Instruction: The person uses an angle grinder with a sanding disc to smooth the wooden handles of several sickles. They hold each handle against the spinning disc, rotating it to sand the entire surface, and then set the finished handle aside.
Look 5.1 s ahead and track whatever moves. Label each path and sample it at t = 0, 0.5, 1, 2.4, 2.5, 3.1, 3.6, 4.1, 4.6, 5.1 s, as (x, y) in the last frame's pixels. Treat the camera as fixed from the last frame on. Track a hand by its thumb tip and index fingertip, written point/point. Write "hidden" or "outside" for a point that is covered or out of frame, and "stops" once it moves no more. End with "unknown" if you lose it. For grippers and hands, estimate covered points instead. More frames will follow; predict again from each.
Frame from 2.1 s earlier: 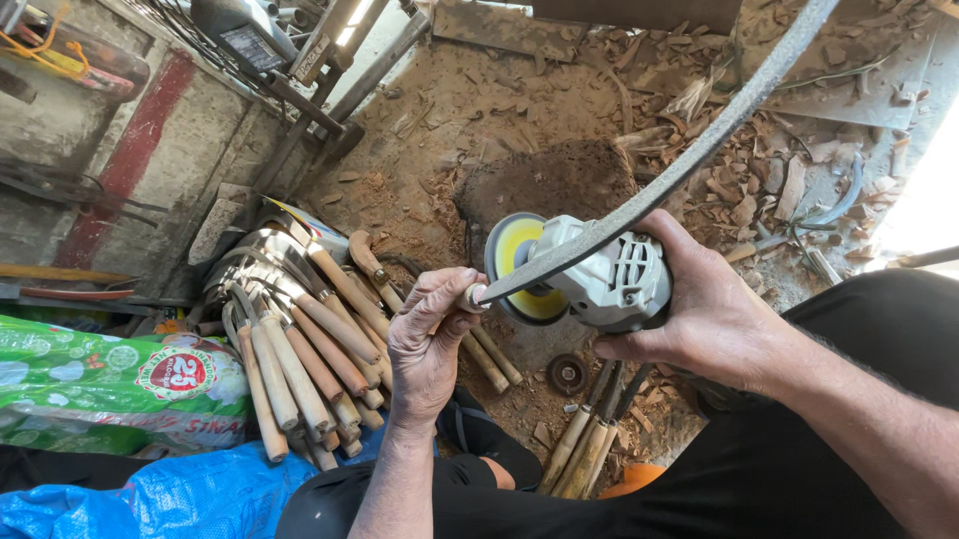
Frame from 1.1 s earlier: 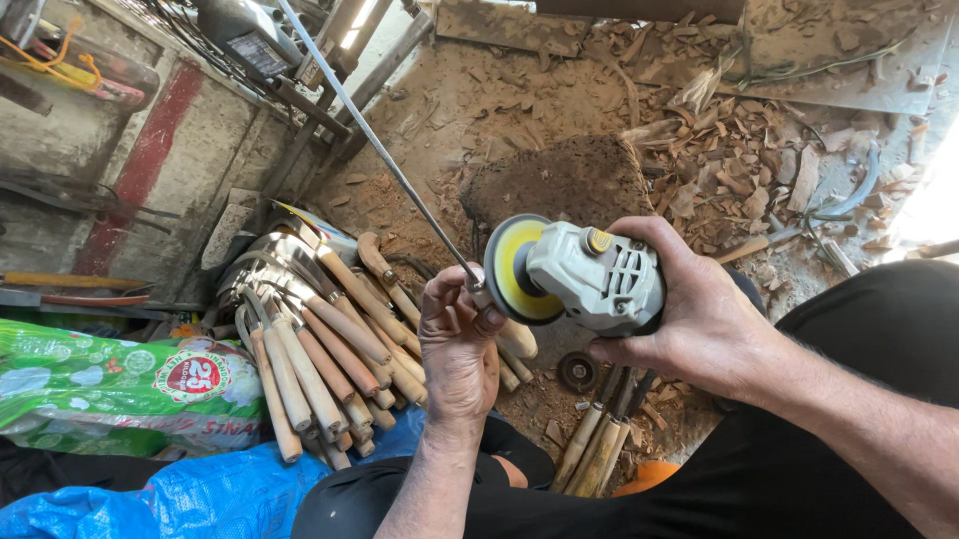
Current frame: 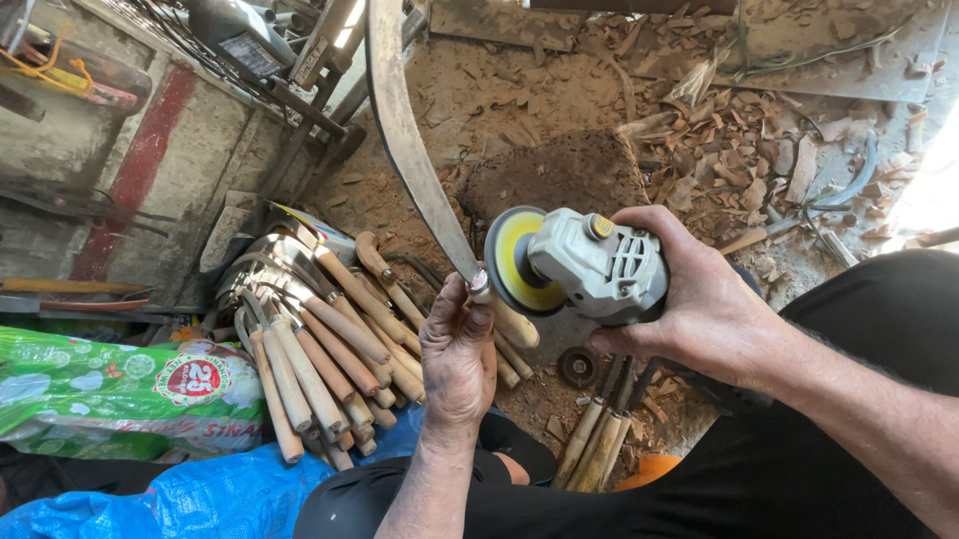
sickle with wooden handle: (442, 225) (437, 229) (437, 226) (476, 217) (473, 218) (456, 223) (457, 221) (444, 233) (456, 225) (455, 227)
left hand: (479, 311)/(465, 276) (468, 308)/(471, 268) (456, 308)/(457, 271) (486, 310)/(473, 267) (482, 306)/(475, 265) (504, 319)/(473, 280) (497, 314)/(474, 281) (480, 318)/(468, 281) (464, 315)/(488, 281) (486, 312)/(483, 277)

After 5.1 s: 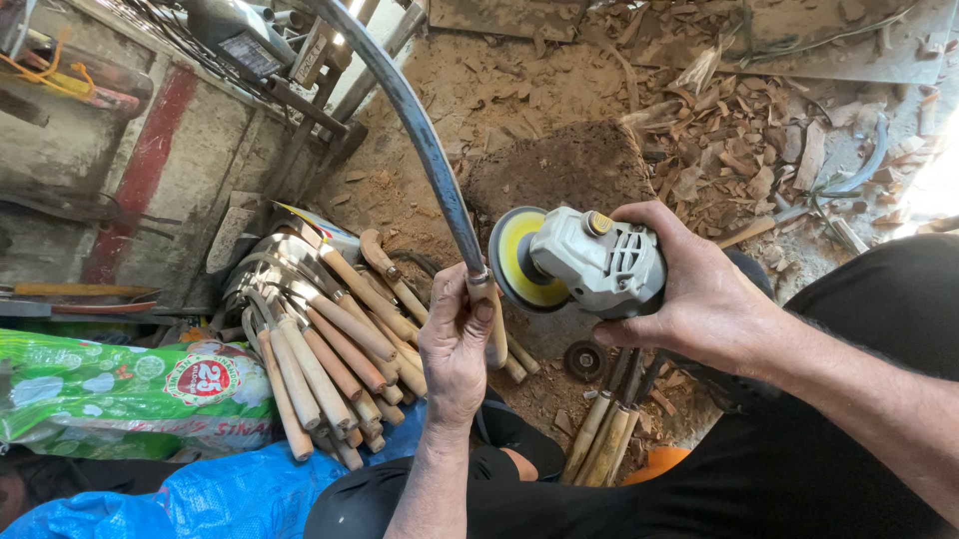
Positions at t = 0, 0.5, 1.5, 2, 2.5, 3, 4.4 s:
sickle with wooden handle: (458, 222) (447, 230) (471, 223) (485, 224) (488, 228) (482, 229) (473, 233)
left hand: (491, 307)/(487, 271) (508, 314)/(481, 278) (483, 310)/(479, 272) (475, 302)/(474, 270) (489, 316)/(475, 273) (468, 310)/(477, 274) (460, 304)/(484, 281)

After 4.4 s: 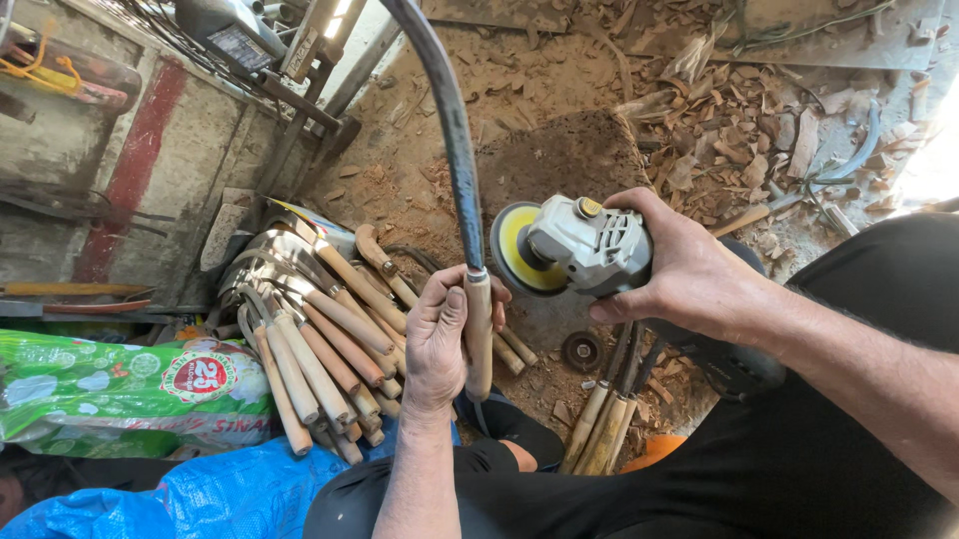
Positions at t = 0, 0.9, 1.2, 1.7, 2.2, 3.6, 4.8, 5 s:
angle grinder with yellow sanding disc: (595, 249) (588, 262) (587, 263) (590, 262) (610, 223) (627, 252) (616, 257) (626, 233)
sickle with wooden handle: (469, 225) (446, 228) (450, 230) (498, 229) (460, 210) (515, 271) (516, 271) (508, 253)
left hand: (457, 296)/(481, 273) (495, 310)/(476, 280) (493, 309)/(475, 276) (478, 302)/(480, 270) (451, 282)/(476, 249) (506, 298)/(522, 274) (488, 292)/(517, 274) (480, 291)/(504, 266)
right hand: (589, 316)/(596, 209) (585, 332)/(591, 221) (582, 335)/(589, 221) (590, 331)/(595, 219) (604, 289)/(627, 192) (624, 278)/(639, 186) (638, 266)/(624, 194) (649, 264)/(641, 173)

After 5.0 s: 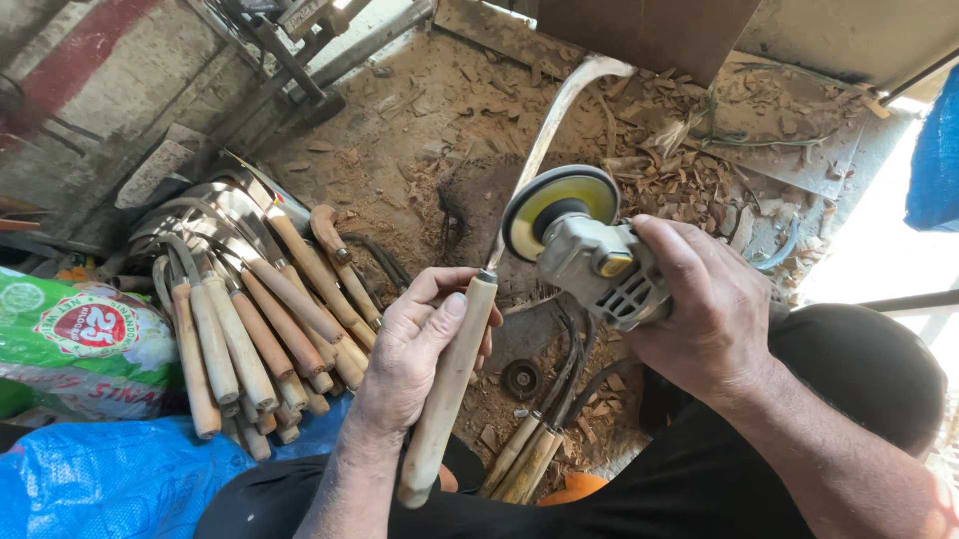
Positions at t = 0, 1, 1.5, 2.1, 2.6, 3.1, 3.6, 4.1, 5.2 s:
angle grinder with yellow sanding disc: (608, 273) (588, 291) (581, 290) (649, 228) (591, 271) (595, 265) (733, 194) (746, 199) (693, 215)
sickle with wooden handle: hidden (468, 292) (492, 292) (427, 227) (478, 217) (475, 188) (518, 284) (565, 402) (563, 403)
sickle with wooden handle: (484, 358) (484, 358) (484, 358) (484, 358) (484, 358) (484, 358) (484, 358) (484, 358) (396, 279)
left hand: (457, 298)/(483, 279) (500, 315)/(487, 270) (510, 319)/(500, 273) (454, 286)/(466, 247) (452, 294)/(469, 253) (454, 289)/(462, 250) (521, 316)/(519, 315) (586, 435)/(578, 422) (443, 296)/(438, 305)
right hand: (618, 307)/(641, 220) (610, 322)/(614, 240) (609, 316)/(601, 238) (610, 294)/(657, 196) (571, 346)/(592, 240) (574, 332)/(597, 232) (680, 260)/(745, 163) (690, 254)/(772, 149) (645, 273)/(709, 176)

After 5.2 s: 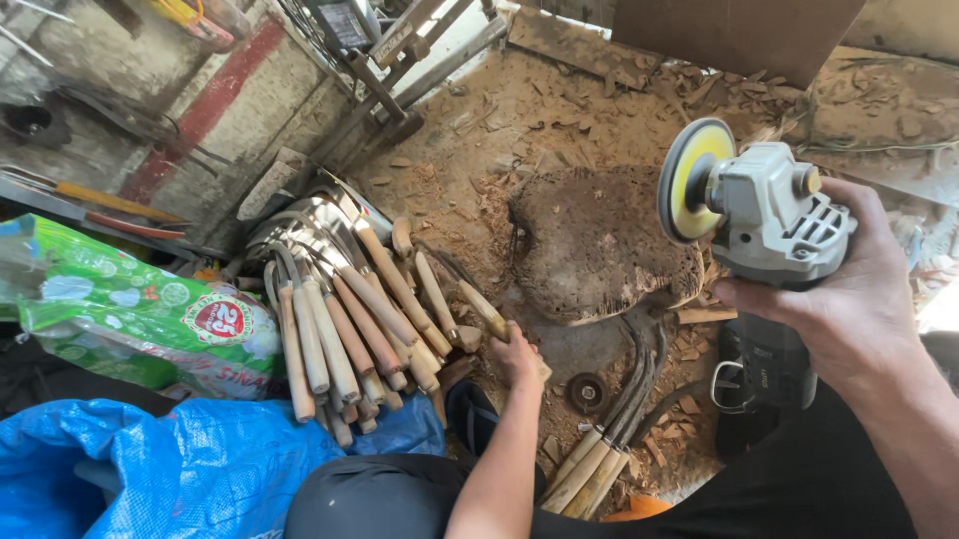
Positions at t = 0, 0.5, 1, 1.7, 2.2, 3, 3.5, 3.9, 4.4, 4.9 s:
angle grinder with yellow sanding disc: (779, 232) (759, 233) (737, 232) (730, 235) (732, 240) (690, 254) (588, 318) (572, 340) stops
sickle with wooden handle: (468, 290) (470, 215) (421, 259) (495, 213) (520, 209) (450, 257) (350, 337) (328, 344) (331, 370) (337, 381)
left hand: (509, 305)/(504, 313) (527, 290)/(525, 279) (465, 270)/(442, 208) (526, 239)/(511, 206) (544, 235)/(536, 213) (398, 249)/(412, 233) (222, 380)/(289, 349) (238, 391)/(299, 360) (275, 414)/(325, 382) (302, 412)/(338, 390)
right hand: (722, 292)/(799, 190) (707, 296)/(778, 193) (688, 292)/(748, 199) (688, 292)/(744, 199) (689, 298)/(746, 206) (654, 330)/(693, 210) (579, 396)/(592, 264) (569, 405)/(586, 273) (567, 407)/(582, 282) (571, 408)/(586, 282)

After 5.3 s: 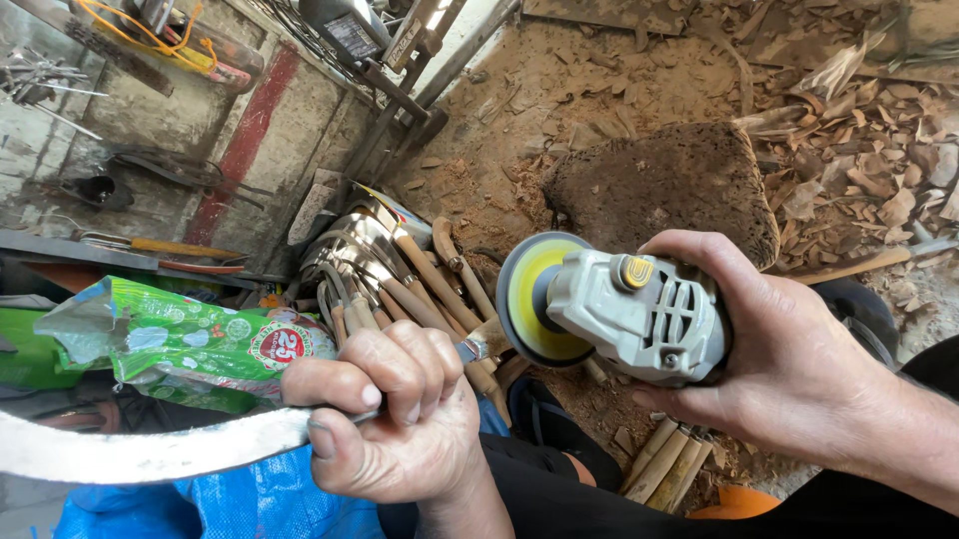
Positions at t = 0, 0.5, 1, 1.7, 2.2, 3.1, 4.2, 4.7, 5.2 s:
angle grinder with yellow sanding disc: (638, 314) (623, 345) (622, 345) (630, 323) (613, 348) (610, 345) (611, 343) (608, 348) (608, 324)
sickle with wooden handle: (360, 407) (364, 419) (365, 427) (354, 397) (361, 408) (357, 431) (351, 421) (359, 433) (366, 406)
left hand: (313, 428)/(372, 400) (332, 441)/(380, 407) (349, 453)/(400, 410) (259, 457)/(360, 339) (269, 481)/(365, 339) (294, 499)/(374, 403) (287, 481)/(369, 396) (286, 496)/(390, 410) (298, 464)/(385, 377)
right hand: (636, 399)/(642, 257) (635, 419)/(631, 276) (631, 418)/(631, 276) (635, 404)/(640, 257) (622, 424)/(612, 275) (623, 422)/(611, 274) (624, 426)/(608, 277) (623, 430)/(605, 278) (616, 406)/(613, 265)

